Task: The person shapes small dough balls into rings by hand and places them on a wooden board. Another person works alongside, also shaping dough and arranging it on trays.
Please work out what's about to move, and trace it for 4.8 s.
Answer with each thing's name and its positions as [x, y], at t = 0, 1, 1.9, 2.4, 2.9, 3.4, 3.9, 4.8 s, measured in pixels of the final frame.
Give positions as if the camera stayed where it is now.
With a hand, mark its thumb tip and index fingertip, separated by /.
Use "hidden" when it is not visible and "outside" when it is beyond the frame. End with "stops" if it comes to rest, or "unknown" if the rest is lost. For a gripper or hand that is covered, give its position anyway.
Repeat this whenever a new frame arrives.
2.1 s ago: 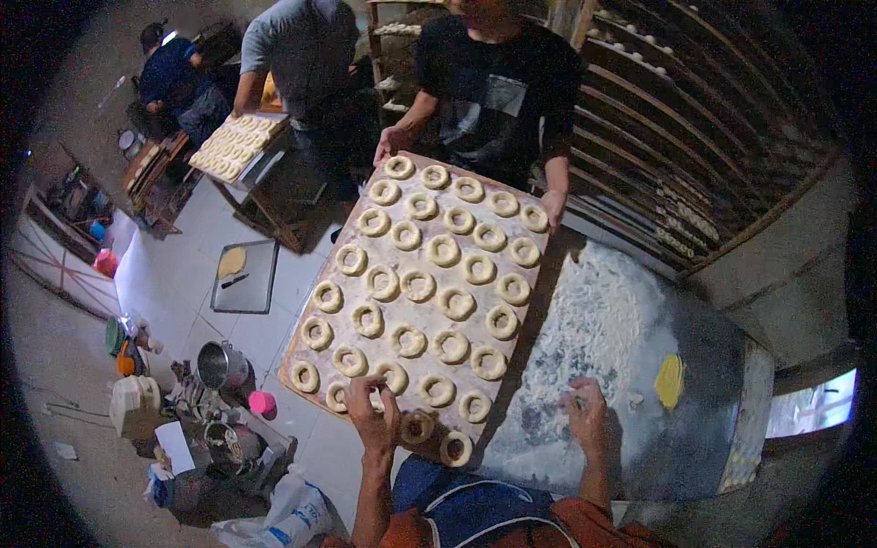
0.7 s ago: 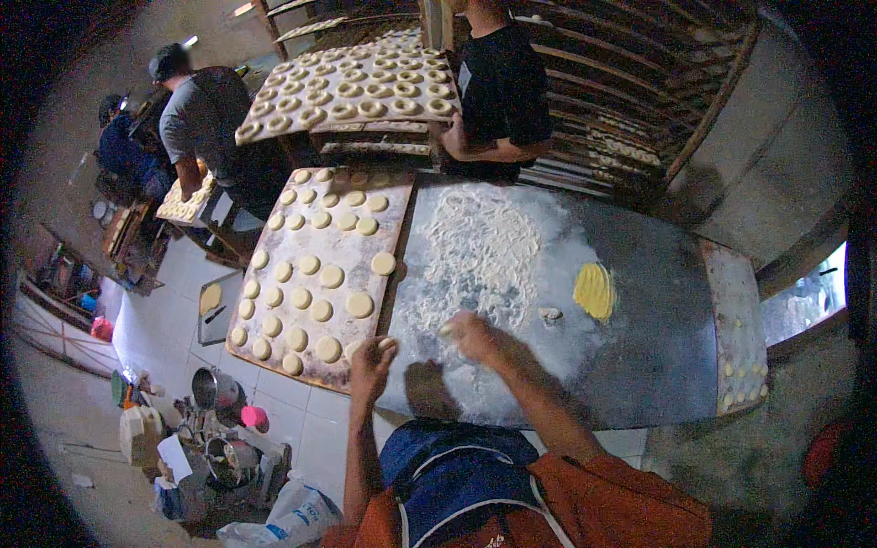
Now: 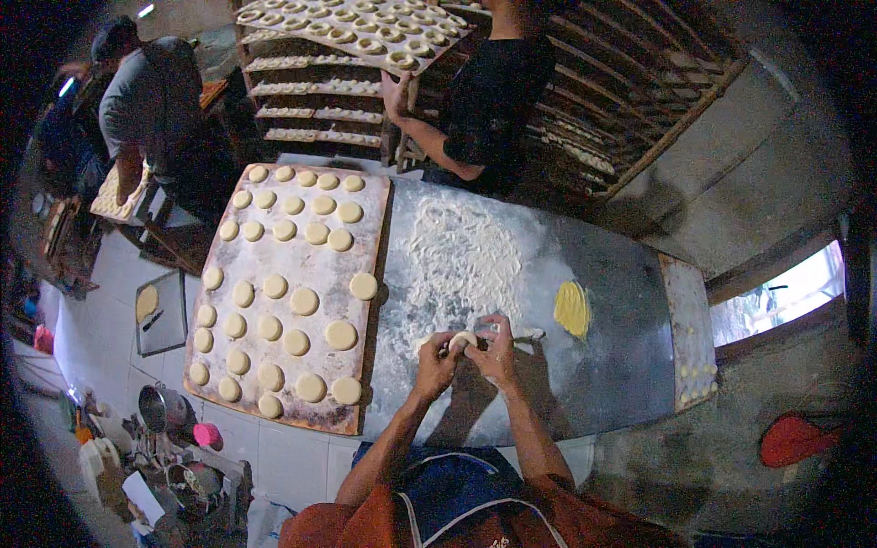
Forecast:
dough piece: [463, 341] [497, 348] [329, 417] [358, 385] stops
dough piece: [347, 390] [347, 390] [346, 390] [374, 386] [511, 272] [539, 299] [564, 323] [480, 322]
dough piece: [311, 388] [311, 388] [311, 388] [311, 388] [470, 289] [471, 303] stops
left hand: [460, 342]/[459, 337] [495, 347]/[485, 353] [308, 415]/[306, 414] [324, 381]/[313, 376] [469, 291]/[462, 272] [540, 301]/[536, 298] [565, 330]/[551, 316] [468, 305]/[469, 316]
right hand: [467, 347]/[480, 322] [499, 346]/[490, 360] [360, 405]/[346, 374] [384, 389]/[368, 376] [514, 272]/[522, 265] [542, 307]/[549, 274] [576, 299]/[562, 301] [474, 312]/[476, 327]

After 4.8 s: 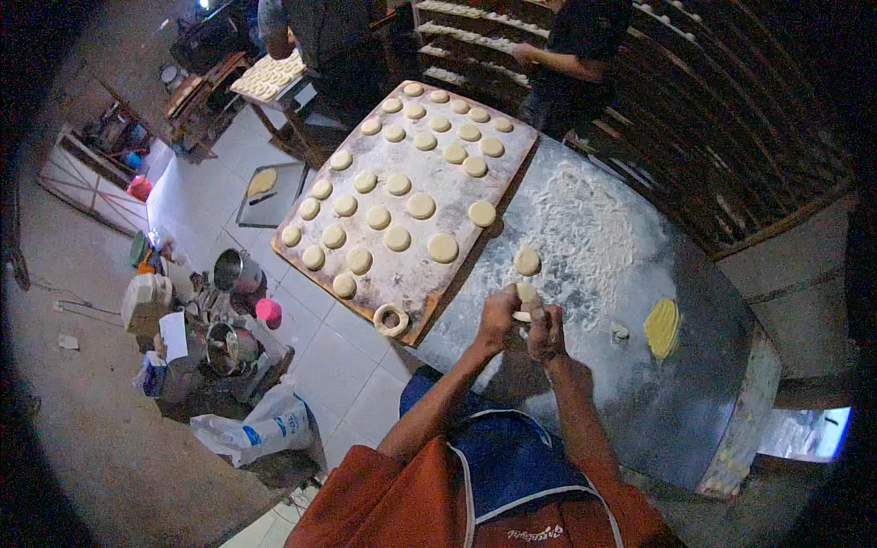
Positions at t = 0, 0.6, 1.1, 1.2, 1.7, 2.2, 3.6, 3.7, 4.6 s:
dough piece: [522, 315] [430, 289] stops
dough piece: [443, 248] [443, 248] [446, 253] [448, 262] [563, 341] [586, 366] [505, 298] [484, 290] hidden
dough piece: [344, 285] [344, 285] [336, 279] [363, 288] [535, 338] [548, 328] stops
left hand: [520, 294]/[518, 305] [415, 271]/[406, 266] [355, 282]/[341, 275] [353, 292]/[339, 286] [533, 338]/[529, 318] [582, 362]/[576, 339] [501, 277]/[497, 288] [480, 270]/[478, 283] [404, 256]/[398, 241]
right hand: [524, 304]/[522, 318] [453, 293]/[467, 259] [445, 256]/[451, 248] [451, 265]/[458, 260] [571, 350]/[580, 346] [578, 376]/[598, 352] [509, 289]/[507, 289] [485, 275]/[486, 289] [424, 239]/[421, 220]

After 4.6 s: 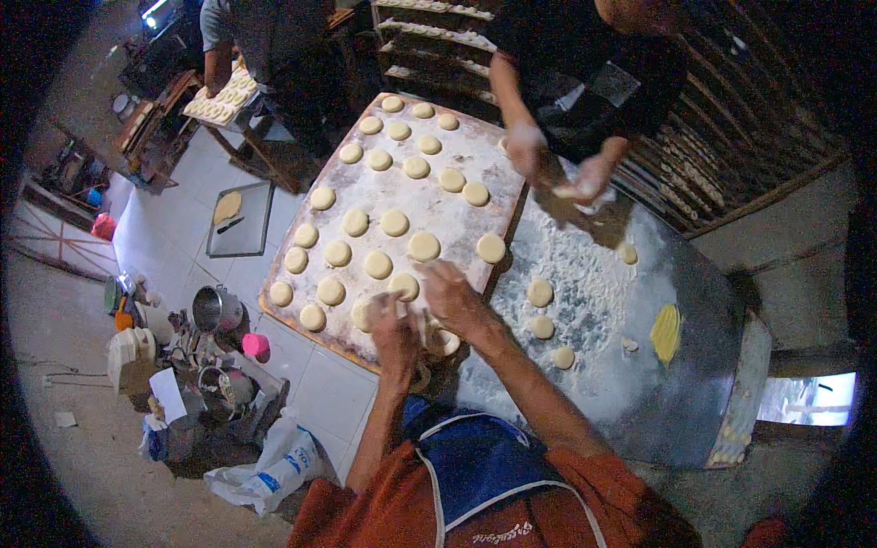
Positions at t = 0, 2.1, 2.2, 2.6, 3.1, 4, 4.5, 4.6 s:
dough piece: [364, 314] [547, 370] stops
dough piece: [404, 286] [606, 362] [593, 362] [544, 358] [386, 362] [378, 349] stops
dough piece: [378, 264] [378, 264] [378, 264] [378, 264] [378, 264] [498, 317] [556, 342] [575, 360]
dough piece: [312, 316] [312, 316] [312, 316] [312, 316] [312, 316] [323, 301] [498, 337] [532, 346]
left hand: [411, 309]/[401, 293] [598, 363]/[596, 361] [581, 346]/[585, 354] [533, 338]/[533, 349] [362, 348]/[368, 352] [320, 314]/[308, 313] [494, 345]/[492, 331] [528, 354]/[529, 336]
right hand: [430, 288]/[423, 267] [605, 355]/[591, 360] [599, 348]/[586, 351] [536, 352]/[539, 337] [392, 366]/[394, 357] [380, 265]/[375, 251] [544, 345]/[548, 331] [572, 362]/[578, 350]

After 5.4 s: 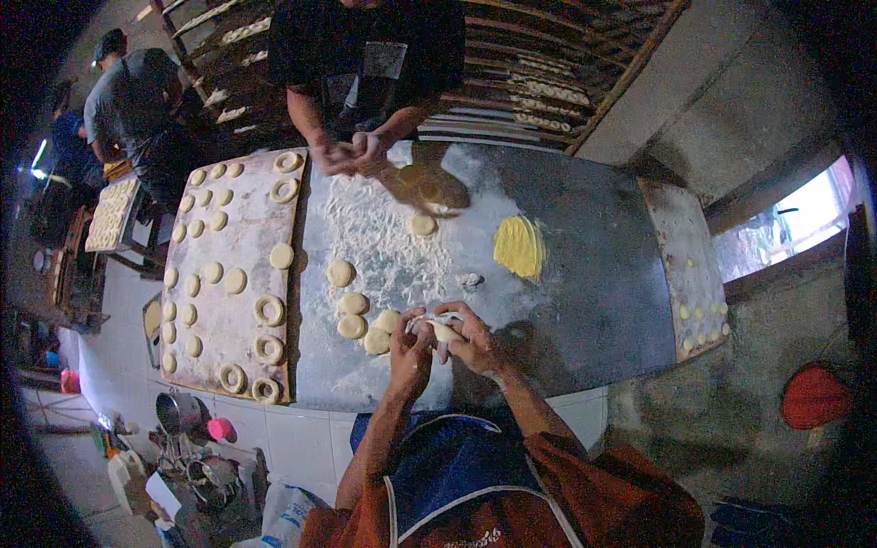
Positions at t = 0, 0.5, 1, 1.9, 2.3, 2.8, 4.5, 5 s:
dough piece: [441, 329] [430, 320] [375, 329] [241, 338] stops
dough piece: [234, 281] [234, 281] [234, 281] [234, 281] [233, 279] [286, 308] hidden [449, 317]
dough piece: [192, 344] [192, 344] [192, 344] [192, 344] [192, 344] [214, 328] hidden [337, 321]
left hand: [433, 330]/[428, 315] [418, 320]/[412, 317] [344, 313]/[357, 313] [220, 332]/[230, 340] [229, 338]/[218, 336] [228, 334]/[220, 329] [426, 308]/[414, 299] [310, 309]/[319, 316]
right hand: [444, 339]/[443, 309] [434, 308]/[428, 323] [374, 302]/[373, 326] [251, 343]/[254, 322] [247, 286]/[241, 270] [294, 307]/[293, 295] [440, 286]/[434, 281] [345, 301]/[349, 302]

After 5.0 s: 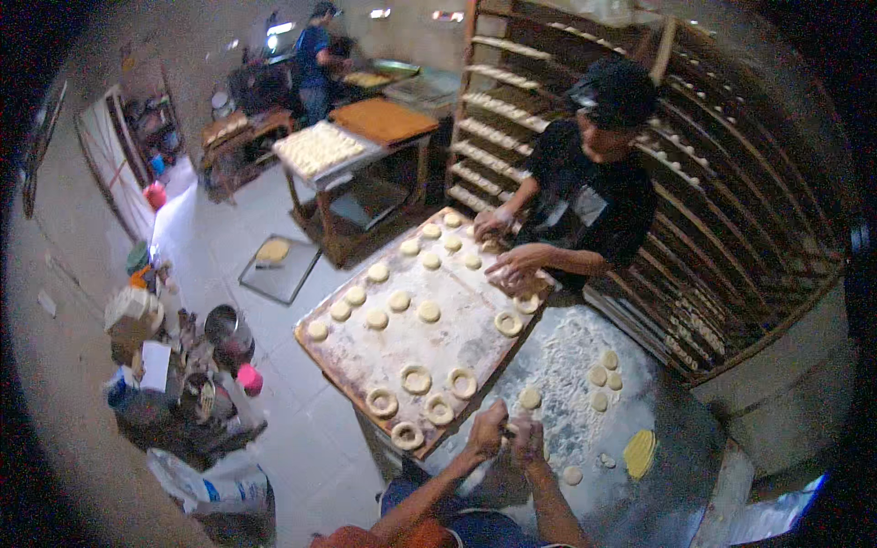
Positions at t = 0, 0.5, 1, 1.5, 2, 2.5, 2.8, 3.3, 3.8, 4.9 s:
dough piece: [522, 461] [522, 461] [522, 461] [517, 459] [544, 475] [550, 482] [539, 467] [507, 446] [467, 424] [410, 397]
dough piece: [510, 429] [378, 384] [353, 374] stops
left hand: [500, 407]/[496, 415] [358, 373]/[364, 379] [346, 370]/[336, 369] [441, 410]/[436, 401] [544, 476]/[542, 468] [541, 479]/[542, 468] [539, 455]/[536, 459] [502, 427]/[501, 437] [459, 401]/[459, 410] [405, 382]/[404, 389]
right hand: [516, 416]/[511, 417] [382, 393]/[387, 381] [476, 446]/[482, 426] [523, 463]/[529, 453] [545, 483]/[568, 458] [579, 469]/[558, 481] [551, 462]/[538, 461] [513, 441]/[508, 437] [474, 422]/[465, 422] [417, 394]/[421, 393]

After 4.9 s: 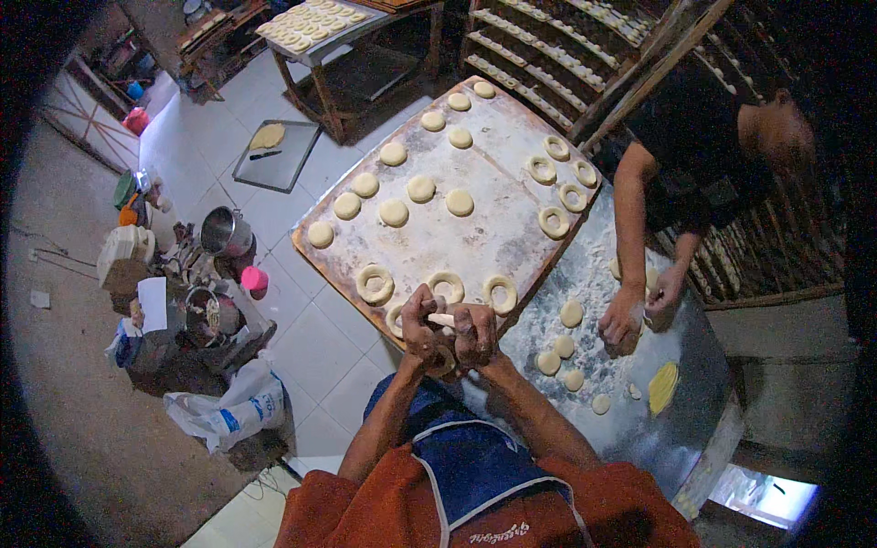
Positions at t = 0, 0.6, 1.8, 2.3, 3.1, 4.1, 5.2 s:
dough piece: [441, 319] [403, 258] stops
dough piece: [393, 212] [393, 212] [556, 400] [567, 407] [566, 411] [435, 333] [350, 264]
dough piece: [321, 234] [321, 234] [532, 374] stops
left hand: [434, 299]/[432, 306] [395, 247]/[383, 244] [532, 383]/[536, 363] [571, 412]/[565, 405] [569, 394]/[564, 388] [418, 312]/[419, 317] [336, 226]/[329, 221]
right hand: [452, 319]/[453, 312] [419, 254]/[430, 228] [554, 403]/[566, 399] [564, 414]/[576, 406] [589, 410]/[581, 409] [431, 336]/[433, 325] [376, 201]/[372, 188]

